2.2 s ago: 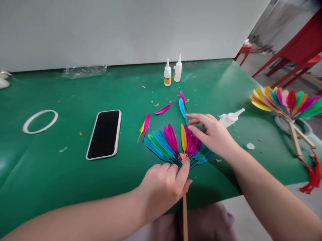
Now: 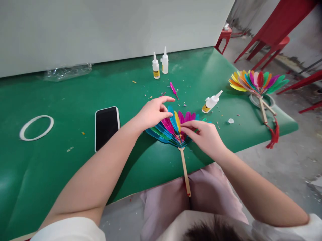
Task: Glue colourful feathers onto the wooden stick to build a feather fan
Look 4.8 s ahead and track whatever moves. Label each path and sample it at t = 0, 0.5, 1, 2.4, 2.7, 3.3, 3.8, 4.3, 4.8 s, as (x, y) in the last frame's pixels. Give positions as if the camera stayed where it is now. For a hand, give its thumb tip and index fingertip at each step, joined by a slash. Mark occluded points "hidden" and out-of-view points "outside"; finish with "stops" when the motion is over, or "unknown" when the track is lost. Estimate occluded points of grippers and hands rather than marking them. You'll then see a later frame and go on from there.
blue feather: (174, 120) (176, 112) (172, 100) (177, 99) (175, 93) (177, 97) (185, 109) (173, 122) (174, 123)
left hand: (173, 115)/(176, 103) (177, 108)/(178, 93) (200, 114)/(195, 115) (203, 122)/(197, 122) (202, 119)/(198, 117) (200, 118)/(195, 114) (199, 122)/(195, 121) (178, 112)/(171, 117) (176, 113)/(169, 118)
right hand: (182, 128)/(180, 127) (188, 139)/(186, 139) (203, 131)/(200, 132) (206, 134)/(203, 138) (209, 132)/(205, 137) (228, 136)/(227, 124) (194, 135)/(196, 134) (192, 141)/(189, 140) (189, 146)/(181, 142)

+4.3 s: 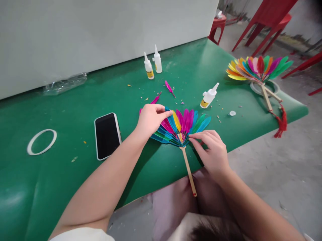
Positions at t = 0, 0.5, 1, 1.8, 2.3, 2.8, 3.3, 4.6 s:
blue feather: (172, 122) (172, 123) (173, 120) (171, 121) (172, 122) (171, 121) (170, 121) (162, 142)
left hand: (175, 111)/(169, 117) (173, 113)/(167, 118) (163, 102)/(164, 105) (168, 115)/(168, 102) (169, 115)/(169, 103) (169, 114)/(169, 103) (166, 108)/(167, 103) (166, 115)/(163, 106)
right hand: (192, 139)/(189, 138) (190, 144)/(182, 142) (189, 146)/(180, 142) (187, 145)/(180, 143) (196, 143)/(185, 138) (188, 144)/(180, 143) (189, 145)/(180, 143) (163, 154)/(161, 160)

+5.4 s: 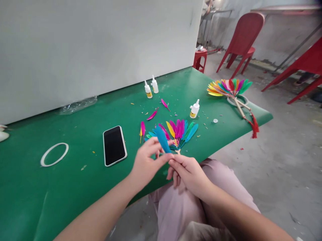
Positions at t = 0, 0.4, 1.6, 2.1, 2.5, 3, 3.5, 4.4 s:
blue feather: (163, 141) (177, 198) (164, 178) stops
white glue bottle with yellow label: (195, 110) (195, 110) (173, 127) (171, 127) (171, 128) (170, 127) (164, 132) (166, 132)
left hand: (172, 151)/(173, 141) (174, 178)/(181, 171) (166, 167)/(171, 162) (165, 166)/(171, 160) (165, 166)/(171, 161) (166, 164)/(171, 160) stops
right hand: (167, 160)/(164, 169) (197, 116)/(202, 106) (178, 106)/(173, 122) (179, 107)/(171, 123) (176, 107)/(169, 124) (175, 109)/(170, 126) (165, 126)/(164, 135) (161, 129)/(163, 137)

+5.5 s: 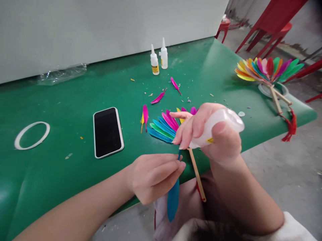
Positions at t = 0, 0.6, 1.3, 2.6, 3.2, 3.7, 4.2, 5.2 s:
blue feather: (174, 196) (172, 197) (175, 197) (172, 199) (174, 193) (173, 195) (175, 208) (123, 54)
white glue bottle with yellow label: (214, 129) (220, 124) (231, 116) (227, 124) (250, 109) (224, 129) (241, 100) (291, 103)
left hand: (180, 171)/(185, 167) (180, 174)/(187, 172) (181, 170)/(185, 166) (182, 171)/(190, 170) (177, 170)/(184, 170) (177, 175)/(185, 170) (181, 179)/(184, 185) (138, 66)/(134, 63)
right hand: (212, 121)/(202, 135) (207, 114)/(205, 132) (263, 78)/(223, 120) (211, 114)/(207, 129) (293, 76)/(242, 103) (197, 123)/(202, 134) (241, 79)/(229, 96) (297, 102)/(291, 102)

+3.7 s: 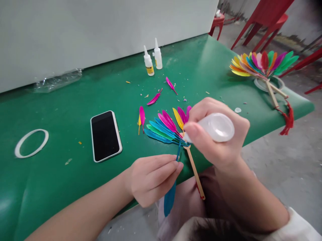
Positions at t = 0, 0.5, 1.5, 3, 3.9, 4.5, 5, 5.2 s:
blue feather: (170, 195) (171, 206) (111, 55) (174, 109) (176, 117) stops
white glue bottle with yellow label: (211, 129) (232, 98) (283, 97) (231, 93) stops
left hand: (174, 176)/(181, 170) (177, 179)/(181, 185) (129, 70)/(125, 66) (179, 113)/(173, 105) (181, 118)/(175, 112) (179, 120)/(174, 109) (175, 113)/(173, 108) (173, 113)/(172, 100)
right hand: (183, 124)/(192, 134) (231, 76)/(222, 93) (291, 96)/(286, 96) (230, 101)/(250, 84) (192, 147)/(188, 137) (188, 149)/(184, 140) stops

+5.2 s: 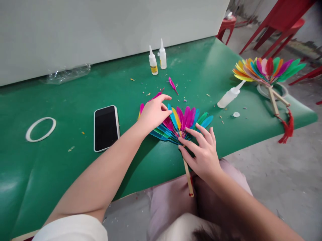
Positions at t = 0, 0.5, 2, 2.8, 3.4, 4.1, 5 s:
blue feather: (173, 118) (173, 117) (171, 121) (171, 121) (171, 121) (171, 121) (186, 170)
feather fan with wooden stick: (181, 141) (181, 141) (181, 141) (181, 141) (181, 141) (181, 141) (208, 198)
left hand: (171, 112)/(172, 100) (173, 109)/(172, 96) (171, 111)/(170, 99) (175, 111)/(177, 97) (177, 110)/(179, 99) (178, 170)/(178, 168) unknown
right hand: (182, 147)/(179, 140) (183, 147)/(178, 141) (186, 145)/(177, 140) (186, 145)/(177, 141) (186, 145)/(177, 141) (188, 145)/(179, 140) outside

